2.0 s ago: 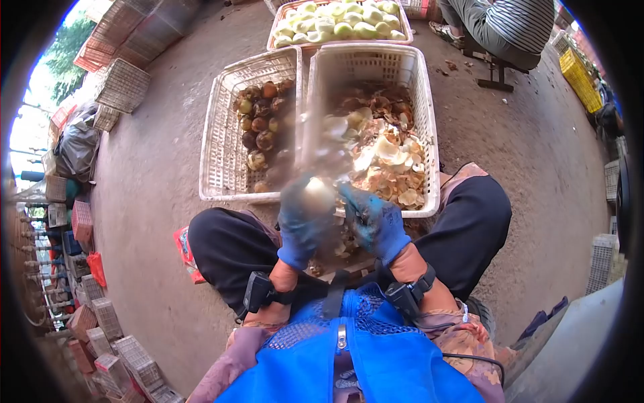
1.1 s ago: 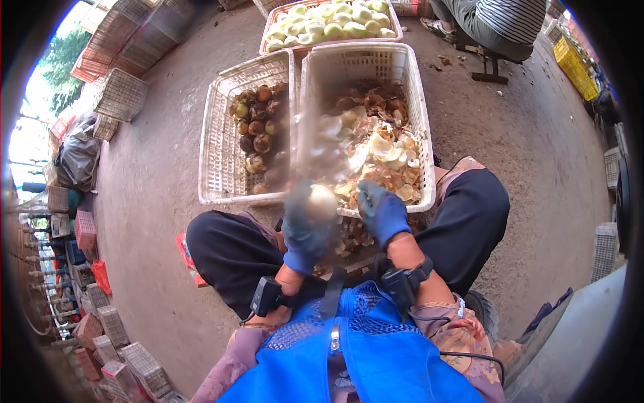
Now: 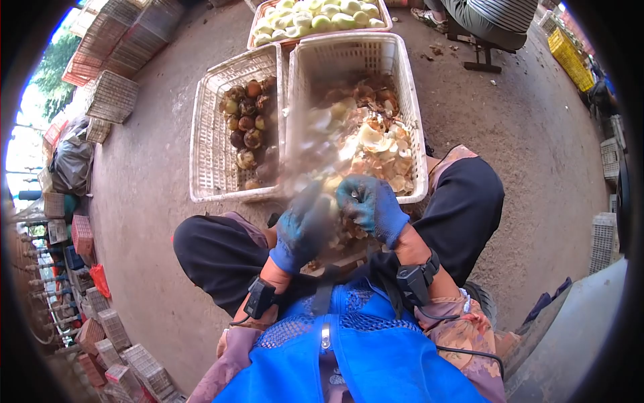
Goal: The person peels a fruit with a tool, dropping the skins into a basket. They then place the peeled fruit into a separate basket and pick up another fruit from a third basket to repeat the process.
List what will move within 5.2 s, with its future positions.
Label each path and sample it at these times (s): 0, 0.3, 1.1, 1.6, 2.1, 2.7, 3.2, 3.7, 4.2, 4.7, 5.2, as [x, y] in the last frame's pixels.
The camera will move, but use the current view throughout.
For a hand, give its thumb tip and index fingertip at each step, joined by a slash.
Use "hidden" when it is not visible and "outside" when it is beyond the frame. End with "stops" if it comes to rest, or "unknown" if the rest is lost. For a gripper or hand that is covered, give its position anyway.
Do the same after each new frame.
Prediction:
pale onion: [326, 207] [330, 209] [307, 202] [301, 195] [318, 189] [297, 194] [298, 197] [301, 195] [309, 201] [322, 206] [311, 198]
curved paring knife: [344, 205] [360, 175] [366, 171] [365, 172] [354, 182] [326, 205] [328, 209] hidden hidden hidden [376, 164]
left hand: [317, 217]/[330, 199] [321, 219]/[330, 198] [321, 221]/[300, 186] [318, 218]/[300, 180] [323, 212]/[307, 171] [280, 193]/[290, 176] [283, 201]/[288, 193] [284, 202]/[292, 193] [312, 207]/[308, 188] [323, 211]/[318, 186] [316, 206]/[320, 185]
right hand: [339, 198]/[341, 200] [347, 190]/[340, 193] [364, 178]/[359, 176] [358, 180]/[353, 173] [333, 206]/[327, 172] [334, 215]/[327, 192] [348, 221]/[334, 197] [323, 217]/[316, 207] [326, 205]/[325, 189] [344, 192]/[345, 190] [356, 176]/[359, 157]

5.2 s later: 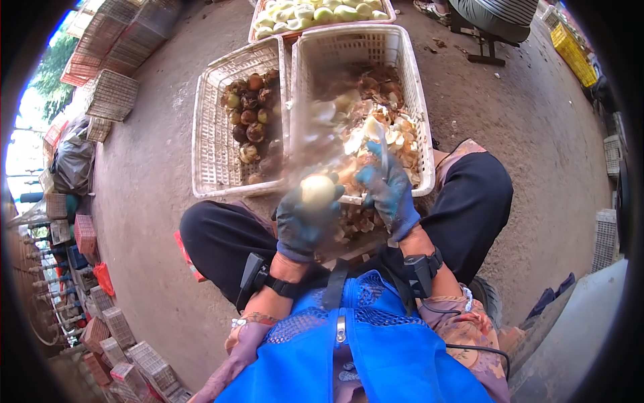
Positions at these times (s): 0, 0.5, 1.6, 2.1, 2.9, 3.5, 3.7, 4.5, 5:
curved paring knife: [383, 157] hidden [349, 161] [357, 164] [369, 169] [346, 170] [335, 199] [337, 202] [343, 198]
left hand: [323, 200]/[326, 179] [329, 213]/[320, 190] [322, 206]/[326, 190] [331, 207]/[330, 191] [341, 205]/[337, 184] [311, 189]/[309, 163] [313, 194]/[299, 164] [316, 200]/[296, 161] [327, 203]/[294, 164]
right hand: [364, 169]/[366, 150] [337, 199]/[338, 196] [339, 183]/[334, 175] [342, 191]/[340, 180] [354, 181]/[349, 187] [361, 187]/[349, 161] [354, 206]/[335, 180] [358, 211]/[333, 185] [358, 201]/[345, 180]

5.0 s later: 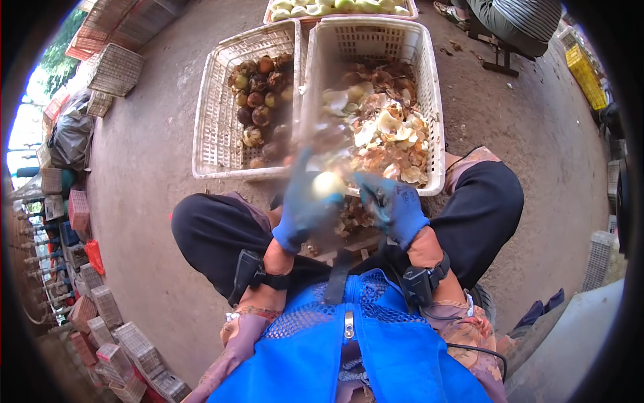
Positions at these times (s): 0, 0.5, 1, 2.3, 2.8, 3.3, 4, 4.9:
pale onion: [328, 185] [328, 190] [325, 188] [322, 185] [331, 185] [331, 197] [323, 204] [325, 204]
curved paring knife: [354, 191] [349, 198] [346, 197] [346, 203] hidden hidden [344, 214] [346, 212]
left hand: [337, 195]/[305, 151] [337, 202]/[303, 150] [334, 198]/[298, 150] [345, 203]/[293, 152] [345, 203]/[300, 155] [345, 218]/[334, 176] [337, 214]/[317, 188] [335, 220]/[321, 190]
right hand: [369, 196]/[358, 173] [365, 206]/[353, 193] [354, 208]/[345, 198] [356, 213]/[344, 195] [355, 190]/[345, 180] [352, 196]/[339, 182] [348, 225]/[344, 213] [352, 221]/[344, 200]

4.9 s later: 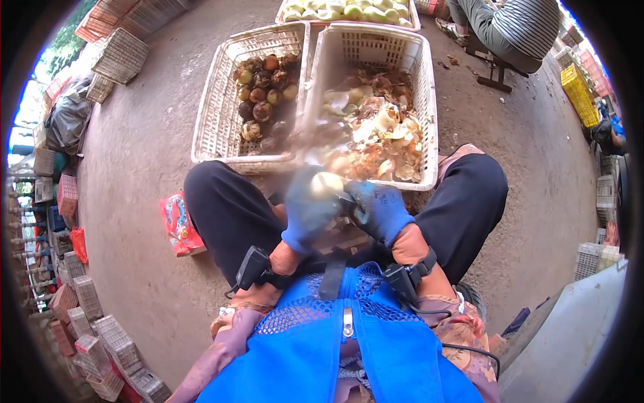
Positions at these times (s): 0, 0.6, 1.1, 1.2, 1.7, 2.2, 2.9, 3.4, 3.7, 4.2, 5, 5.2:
pale onion: [326, 186] [318, 176] [329, 181] [326, 180] [334, 183] [336, 187] [326, 172] [327, 181] [325, 175] [332, 179] [341, 168] [339, 173]
curved paring knife: [345, 196] [350, 182] [347, 192] [351, 185] [377, 156] [373, 161] [346, 197] [348, 186] [344, 195] [347, 191] [352, 188] [353, 187]
left hand: [335, 202]/[322, 173] [333, 193]/[323, 161] [341, 195]/[337, 162] [337, 194]/[329, 168] [344, 206]/[333, 164] [346, 202]/[344, 181] [334, 179]/[329, 160] [334, 177]/[333, 169] [327, 168]/[323, 164] [321, 162]/[333, 165] [347, 190]/[351, 164] [346, 196]/[346, 180]
right hand: [350, 206]/[343, 185] [366, 185]/[359, 186] [358, 202]/[352, 189] [359, 198]/[353, 190] [355, 179]/[352, 175] [358, 176]/[355, 179] [361, 196]/[349, 180] [355, 196]/[350, 181] [350, 197]/[344, 185] [353, 193]/[348, 180] [361, 191]/[356, 175] [363, 191]/[358, 175]

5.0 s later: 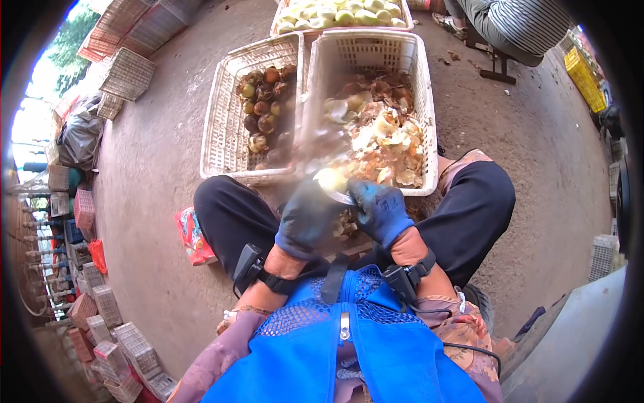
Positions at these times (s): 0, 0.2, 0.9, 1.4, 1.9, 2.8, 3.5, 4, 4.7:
pale onion: [330, 182] [332, 187] [328, 195] [333, 187] [335, 188] [331, 185] [340, 197] [332, 187] [340, 184]
left hand: [337, 204]/[340, 178] [339, 208]/[340, 193] [331, 199]/[325, 173] [345, 208]/[350, 199] [339, 199]/[341, 178] [335, 195]/[334, 173] [343, 215]/[333, 179] [313, 193]/[330, 169] [349, 210]/[335, 168]
right hand: [355, 202]/[349, 187] [358, 202]/[352, 186] [356, 185]/[351, 174] [355, 195]/[350, 183] [378, 167]/[378, 153] [367, 205]/[358, 188] [360, 192]/[364, 189] [378, 180]/[376, 162] [358, 193]/[345, 173]

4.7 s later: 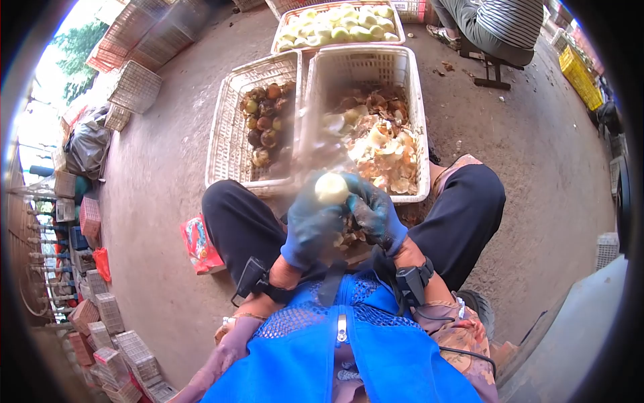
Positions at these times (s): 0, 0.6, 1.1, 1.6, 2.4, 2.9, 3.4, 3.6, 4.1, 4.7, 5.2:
pale onion: [331, 189] [320, 200] [317, 207] [321, 210] [313, 208] [307, 191] [302, 113] [318, 69] [304, 26] hidden hidden
curved paring knife: hidden [340, 204] [335, 217] [356, 201] [344, 204] [370, 163] [396, 119] [421, 118] [422, 105] [361, 161] [358, 157]
left hand: [340, 212]/[327, 175] [335, 213]/[329, 197] [330, 217]/[320, 196] [328, 225]/[321, 197] [326, 223]/[319, 192] [291, 181]/[318, 181] [287, 100]/[298, 100] [305, 60]/[311, 59] [294, 18]/[299, 21] [228, 124]/[229, 124] [285, 171]/[285, 169]
right hand: [349, 197]/[337, 179] [342, 213]/[337, 201] [344, 224]/[341, 209] [363, 209]/[358, 201] [356, 208]/[350, 202] [359, 193]/[356, 185] [381, 125]/[376, 121] [406, 115]/[400, 118] [408, 102]/[401, 107] [371, 168]/[367, 155] [361, 166]/[361, 155]

